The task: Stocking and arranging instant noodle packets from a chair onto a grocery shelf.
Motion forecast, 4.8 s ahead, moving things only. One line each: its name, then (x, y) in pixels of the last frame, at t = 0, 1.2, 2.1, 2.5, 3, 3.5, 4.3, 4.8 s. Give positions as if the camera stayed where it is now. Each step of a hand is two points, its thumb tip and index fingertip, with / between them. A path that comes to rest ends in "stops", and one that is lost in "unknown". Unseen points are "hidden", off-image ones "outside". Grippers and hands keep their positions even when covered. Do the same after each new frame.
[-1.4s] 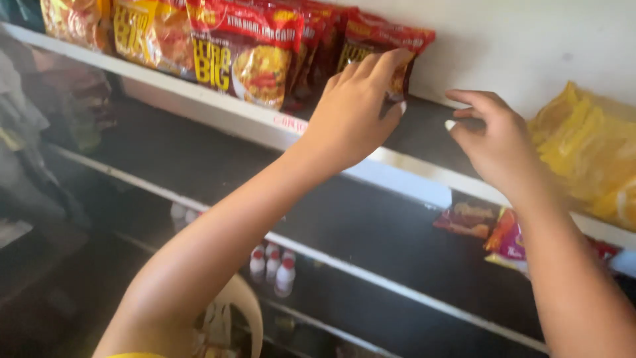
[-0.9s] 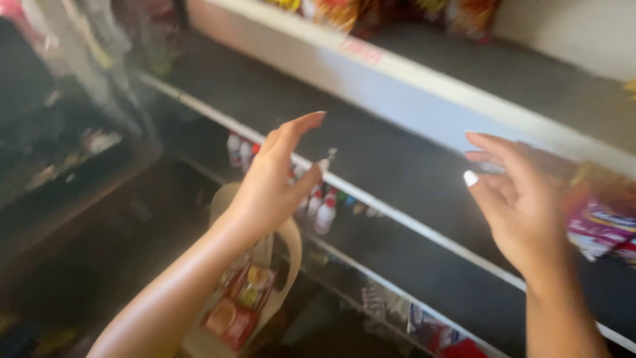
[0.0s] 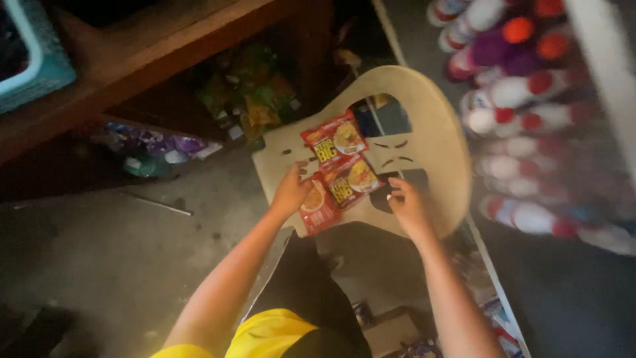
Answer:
red Xtra Big noodle packet: (335, 140) (344, 155) (432, 252) outside hidden hidden hidden hidden
left hand: (310, 183)/(305, 162) (339, 165)/(341, 160) (380, 251)/(375, 200) outside unknown
right hand: (389, 197)/(390, 180) (358, 163)/(355, 155) (467, 308)/(492, 295) outside unknown

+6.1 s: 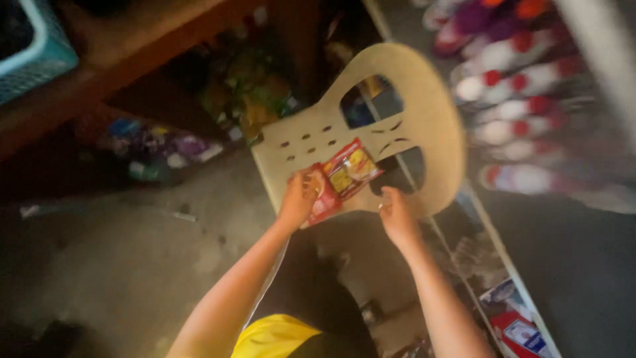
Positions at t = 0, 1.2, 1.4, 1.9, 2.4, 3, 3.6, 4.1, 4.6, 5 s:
red and brown Xtra Big noodle packet: (350, 170) (360, 170) (355, 171) (347, 214) (419, 321) hidden hidden hidden hidden hidden
left hand: (313, 187)/(310, 171) (350, 175)/(351, 182) (342, 172)/(347, 177) (313, 213)/(322, 194) (365, 299)/(385, 275) unknown
right hand: (384, 206)/(385, 188) (378, 177)/(383, 181) (375, 183)/(377, 176) (372, 237)/(371, 225) (434, 330)/(458, 303) outside unknown

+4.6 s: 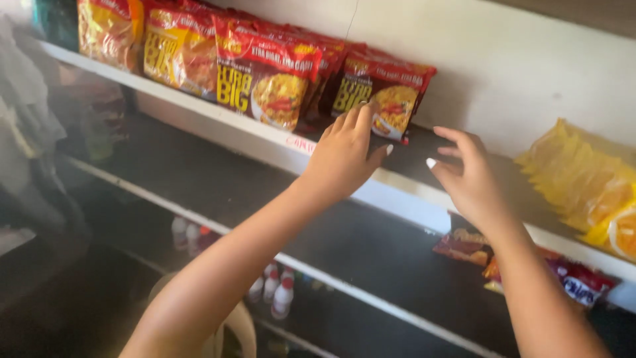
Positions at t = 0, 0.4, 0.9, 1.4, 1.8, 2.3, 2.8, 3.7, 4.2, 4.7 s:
small red pancit canton packet: outside outside outside outside outside outside outside (337, 348) (426, 204) (402, 111)
left hand: (387, 151)/(373, 103) (355, 257)/(342, 204) outside/(219, 332) outside outside outside outside outside/(299, 332) (349, 214)/(353, 195) (378, 121)/(368, 89)
right hand: (430, 164)/(436, 132) (419, 240)/(421, 205) (321, 320)/(312, 294) outside/(263, 353) outside outside outside (372, 352)/(368, 342) (476, 234)/(471, 235) (419, 146)/(427, 117)

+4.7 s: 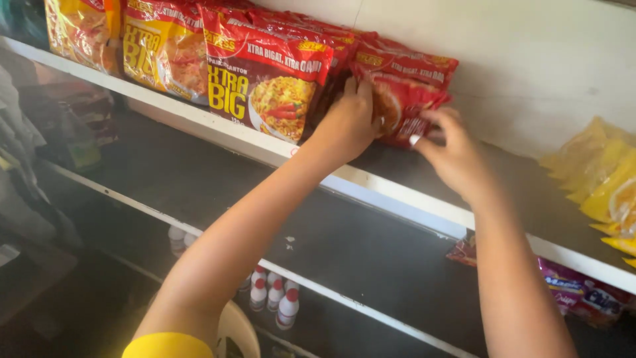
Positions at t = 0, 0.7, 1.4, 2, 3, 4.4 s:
small red pancit canton packet: (399, 107) (406, 96) stops
small red pancit canton packet: outside outside outside outside outside (328, 296)
left hand: (377, 117)/(367, 86) (382, 136)/(375, 94) (270, 341)/(250, 307) outside outside (278, 311)/(258, 241)
right hand: (415, 141)/(424, 113) (440, 147)/(450, 115) (354, 300)/(348, 275) (270, 344)/(264, 329) outside/(249, 355) (382, 307)/(425, 260)

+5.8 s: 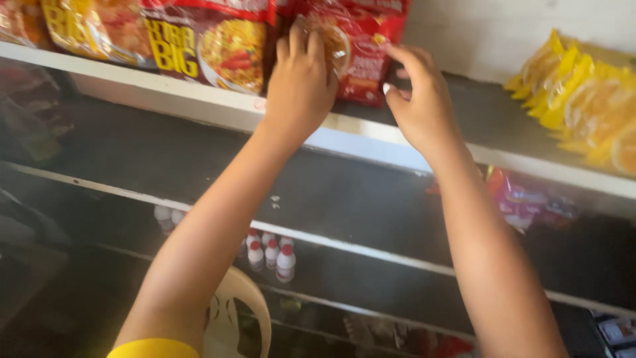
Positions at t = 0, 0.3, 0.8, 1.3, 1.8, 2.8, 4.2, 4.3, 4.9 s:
red and brown Xtra Big noodle packet: (209, 45) (209, 45) (209, 45) (209, 45) (209, 45) (196, 14) (188, 272) (196, 281) (198, 284)
left hand: (335, 71)/(314, 29) (360, 136)/(358, 83) (345, 337)/(344, 303) (277, 348)/(270, 327) (147, 212)/(145, 181) (195, 28)/outside (166, 269)/(162, 272) (176, 281)/(172, 280) (188, 284)/(182, 273)
right hand: (390, 91)/(390, 50) (416, 141)/(413, 106) (372, 323)/(364, 304) (352, 353)/(342, 342) (323, 238)/(319, 221) (269, 63)/(272, 36) (220, 280)/(225, 272) (222, 290)/(227, 283) (210, 299)/(213, 291)

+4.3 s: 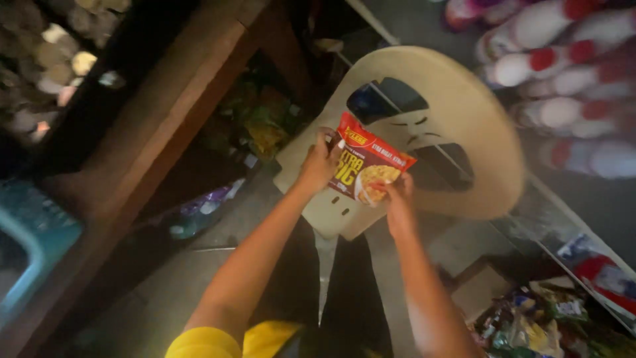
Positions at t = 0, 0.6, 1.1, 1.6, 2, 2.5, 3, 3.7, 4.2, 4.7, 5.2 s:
red and brown Xtra Big noodle packet: (368, 164) (342, 133) (341, 153) stops
red and brown Xtra Big noodle packet: hidden hidden hidden hidden hidden hidden hidden outside (377, 218) (375, 193) (370, 185)
left hand: (339, 146)/(332, 139) (331, 124)/(328, 105) (351, 148)/(352, 123) outside unknown
right hand: (386, 181)/(393, 171) (346, 150)/(349, 139) (400, 185)/(405, 169) outside unknown

